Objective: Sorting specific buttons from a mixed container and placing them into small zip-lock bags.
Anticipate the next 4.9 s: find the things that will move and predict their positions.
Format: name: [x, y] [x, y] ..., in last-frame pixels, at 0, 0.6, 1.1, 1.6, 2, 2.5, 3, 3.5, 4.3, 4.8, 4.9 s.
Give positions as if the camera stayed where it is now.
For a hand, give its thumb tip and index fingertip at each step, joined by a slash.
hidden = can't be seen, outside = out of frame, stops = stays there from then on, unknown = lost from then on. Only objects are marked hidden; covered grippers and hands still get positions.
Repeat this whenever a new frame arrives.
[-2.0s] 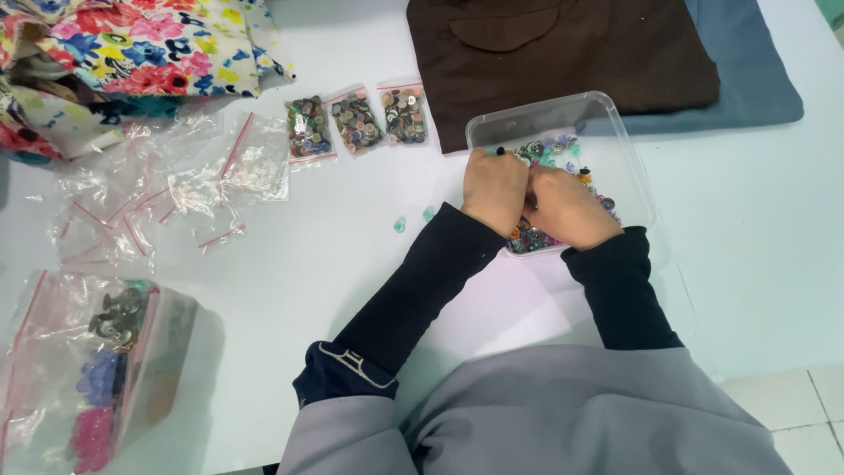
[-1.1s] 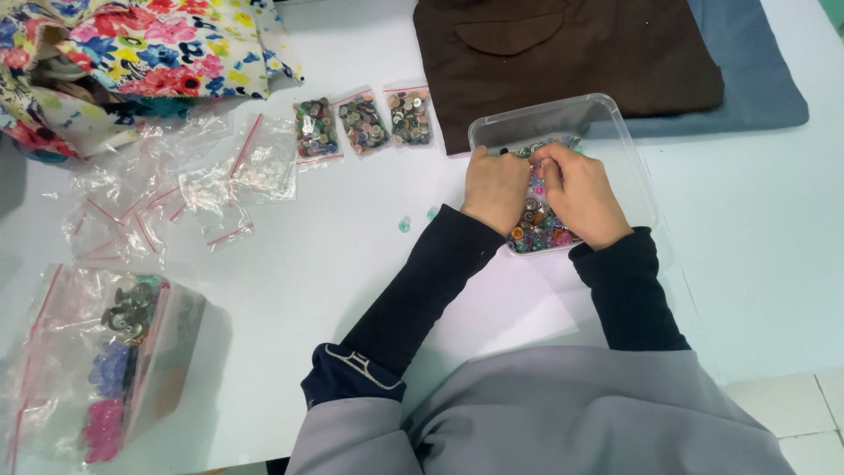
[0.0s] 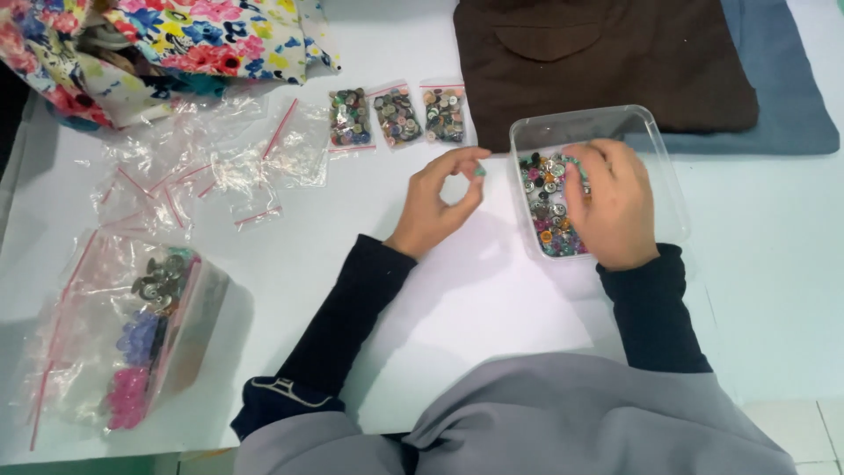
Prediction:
teal translucent button: [479, 172] [368, 224] [373, 227] hidden hidden hidden [368, 229] stops
teal translucent button: [494, 188] [392, 220] stops
left hand: [481, 179]/[485, 155] [363, 231]/[364, 221] [364, 236]/[366, 226] [397, 238]/[389, 210] [397, 228]/[397, 214] [387, 229]/[391, 214] [469, 194]/[471, 170] [562, 191]/[565, 167] [580, 180]/[585, 165] [604, 171]/[601, 145] [605, 170]/[611, 142]
right hand: [574, 161]/[567, 152] [400, 227]/[395, 219] [401, 227]/[401, 206] [460, 215]/[449, 201] [441, 222]/[437, 204] [424, 221]/[426, 207] [497, 225]/[483, 212] [577, 199]/[575, 168] [600, 177]/[596, 152] [617, 169]/[605, 151] [611, 171]/[603, 152]

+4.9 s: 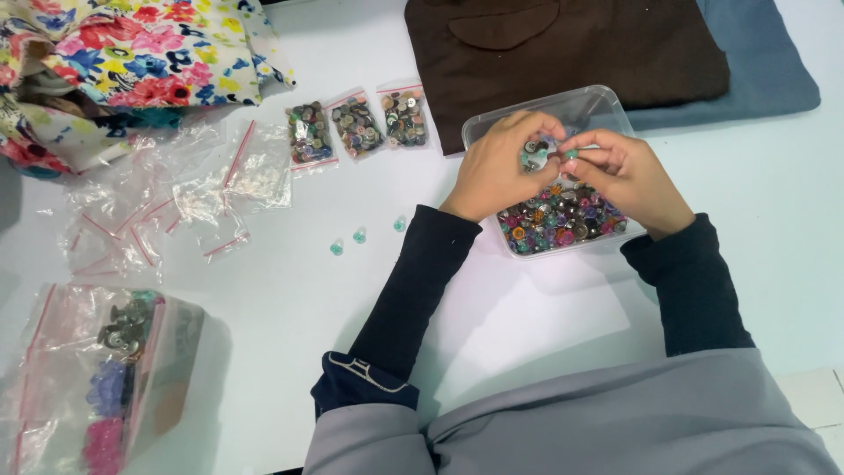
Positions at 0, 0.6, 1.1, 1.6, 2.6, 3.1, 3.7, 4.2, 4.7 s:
teal translucent button: [553, 145] [524, 132] [406, 221] [399, 247] hidden hidden [396, 242] stops
teal translucent button: [571, 154] [554, 167] [574, 146] [425, 252] hidden hidden [428, 227] stops
left hand: [560, 166]/[562, 137] [528, 142]/[523, 148] [405, 227]/[405, 224] [400, 257]/[397, 244] [402, 245]/[398, 233] [431, 237]/[433, 223] [517, 164]/[521, 169] [522, 164]/[523, 167] [510, 163]/[509, 147]
right hand: [566, 166]/[556, 147] [548, 175]/[563, 169] [569, 147]/[583, 142] [416, 261]/[406, 249] [427, 240]/[413, 229] [471, 231]/[446, 226] [547, 189]/[534, 186] [547, 187]/[540, 185] [552, 163]/[539, 151]

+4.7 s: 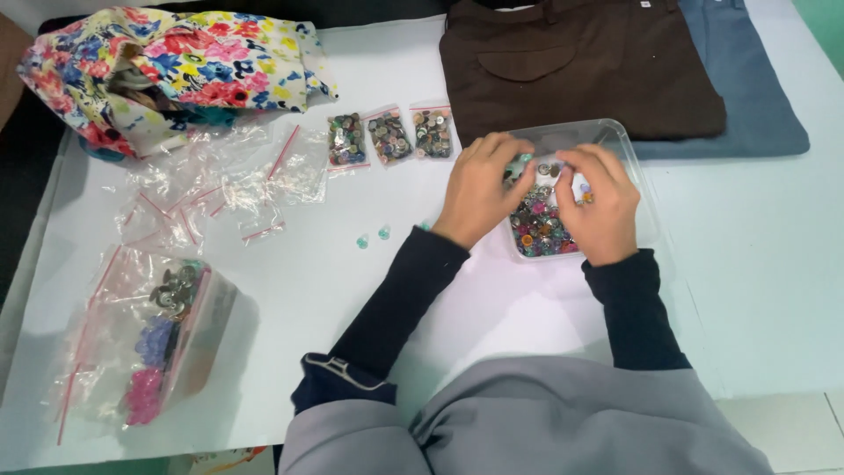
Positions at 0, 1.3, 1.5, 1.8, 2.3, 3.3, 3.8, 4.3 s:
teal translucent button: [525, 158] [365, 241] stops
left hand: [533, 165]/[532, 151] [361, 246]/[365, 235] [358, 247]/[356, 237] [357, 247]/[351, 235] [356, 247]/[356, 235] [360, 241]/[349, 217] [548, 214]/[550, 198] [535, 209]/[535, 205]
right hand: [569, 166]/[558, 154] [389, 242]/[385, 235] [388, 243]/[386, 236] [387, 247]/[385, 234] [424, 238]/[418, 220] [427, 245]/[415, 228] [568, 232]/[561, 185] [567, 212]/[565, 192]

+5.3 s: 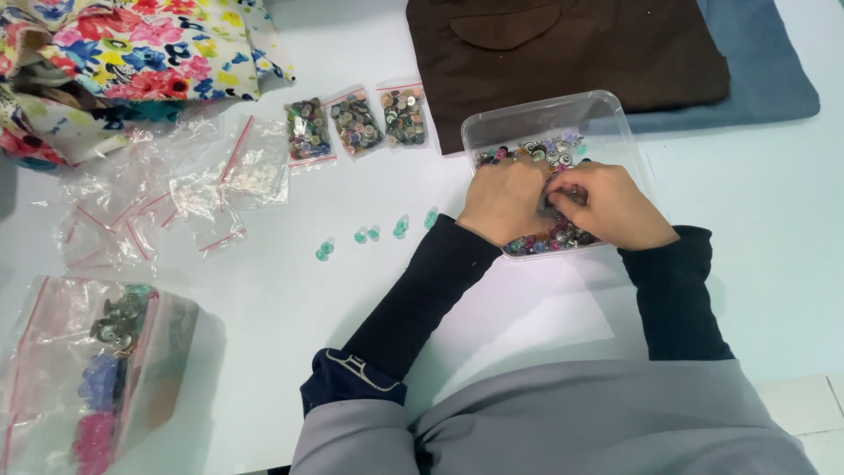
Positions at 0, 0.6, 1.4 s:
left hand: [546, 222]/[534, 190] [538, 208]/[532, 206] [307, 249]/[299, 226]
right hand: [553, 200]/[550, 192] [559, 174]/[550, 173] [401, 284]/[387, 285]

